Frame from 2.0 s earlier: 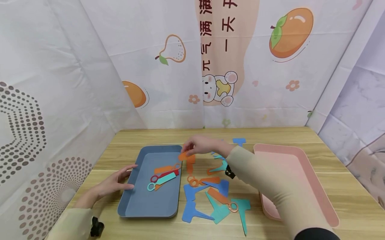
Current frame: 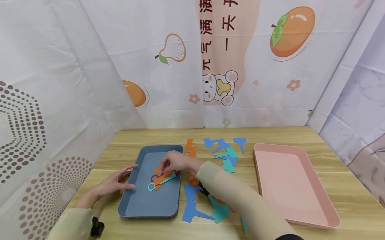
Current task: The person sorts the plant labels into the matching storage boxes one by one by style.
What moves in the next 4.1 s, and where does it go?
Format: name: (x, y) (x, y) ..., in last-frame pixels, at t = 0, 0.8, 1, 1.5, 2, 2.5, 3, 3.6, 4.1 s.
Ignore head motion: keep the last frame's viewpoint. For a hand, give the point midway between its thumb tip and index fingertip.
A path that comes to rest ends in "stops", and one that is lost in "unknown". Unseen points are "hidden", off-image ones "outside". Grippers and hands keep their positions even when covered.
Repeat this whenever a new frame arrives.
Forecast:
orange ring-top plant label: (189, 145) (189, 145) (189, 145) (190, 146) (196, 147) (197, 152) (200, 154) stops
right hand: (160, 174) (190, 156) (191, 158) (192, 161) (193, 164) (193, 156) (197, 157) (202, 157) (200, 153)

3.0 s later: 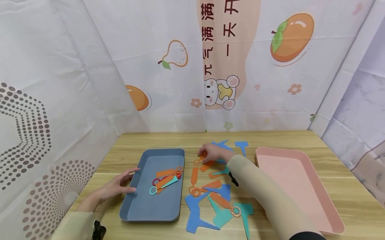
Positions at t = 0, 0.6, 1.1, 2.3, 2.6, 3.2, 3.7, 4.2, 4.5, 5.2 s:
orange ring-top plant label: (202, 157) (204, 160) (203, 158) (162, 172) (159, 178) (160, 184) (166, 182) stops
right hand: (199, 161) (204, 161) (202, 157) (161, 171) (158, 178) (160, 184) (169, 173) (189, 165) (198, 169) (207, 169)

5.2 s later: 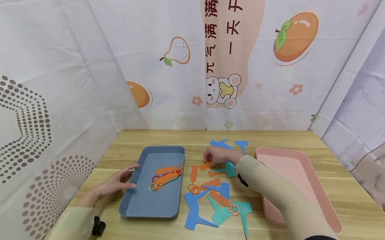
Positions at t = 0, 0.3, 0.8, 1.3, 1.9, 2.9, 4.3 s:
orange ring-top plant label: (206, 166) (206, 166) (206, 165) (201, 162) (185, 154) (161, 174) (167, 172)
right hand: (207, 167) (207, 167) (207, 167) (201, 162) (183, 156) (161, 174) (177, 168)

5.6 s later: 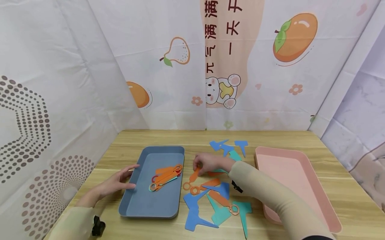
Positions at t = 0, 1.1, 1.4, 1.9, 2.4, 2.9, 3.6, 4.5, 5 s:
orange ring-top plant label: (194, 177) (196, 168) (185, 169) (160, 178) (157, 191) (160, 193) stops
right hand: (195, 176) (199, 168) (188, 170) (165, 178) (160, 189) (162, 190) (178, 173) (206, 183) (209, 187)

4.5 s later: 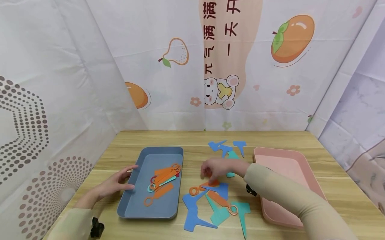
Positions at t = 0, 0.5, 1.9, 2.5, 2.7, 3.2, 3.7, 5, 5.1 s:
orange ring-top plant label: (207, 185) (206, 185) (202, 171) (200, 169) (191, 167) (169, 171) (156, 187) (161, 197) (161, 198)
right hand: (205, 183) (208, 187) (204, 171) (201, 170) (195, 168) (174, 171) (160, 187) (166, 189) (169, 186)

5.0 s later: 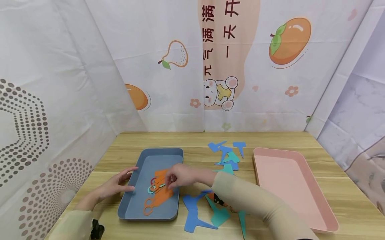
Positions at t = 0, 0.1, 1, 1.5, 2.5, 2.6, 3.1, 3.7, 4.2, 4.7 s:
orange ring-top plant label: (202, 178) (202, 178) (202, 178) (201, 178) (201, 178) (200, 177) (196, 171) (179, 169) (161, 183) (161, 195)
right hand: (166, 190) (169, 187) (196, 180) (199, 180) (199, 181) (199, 180) (194, 172) (181, 171) (161, 186) (162, 195)

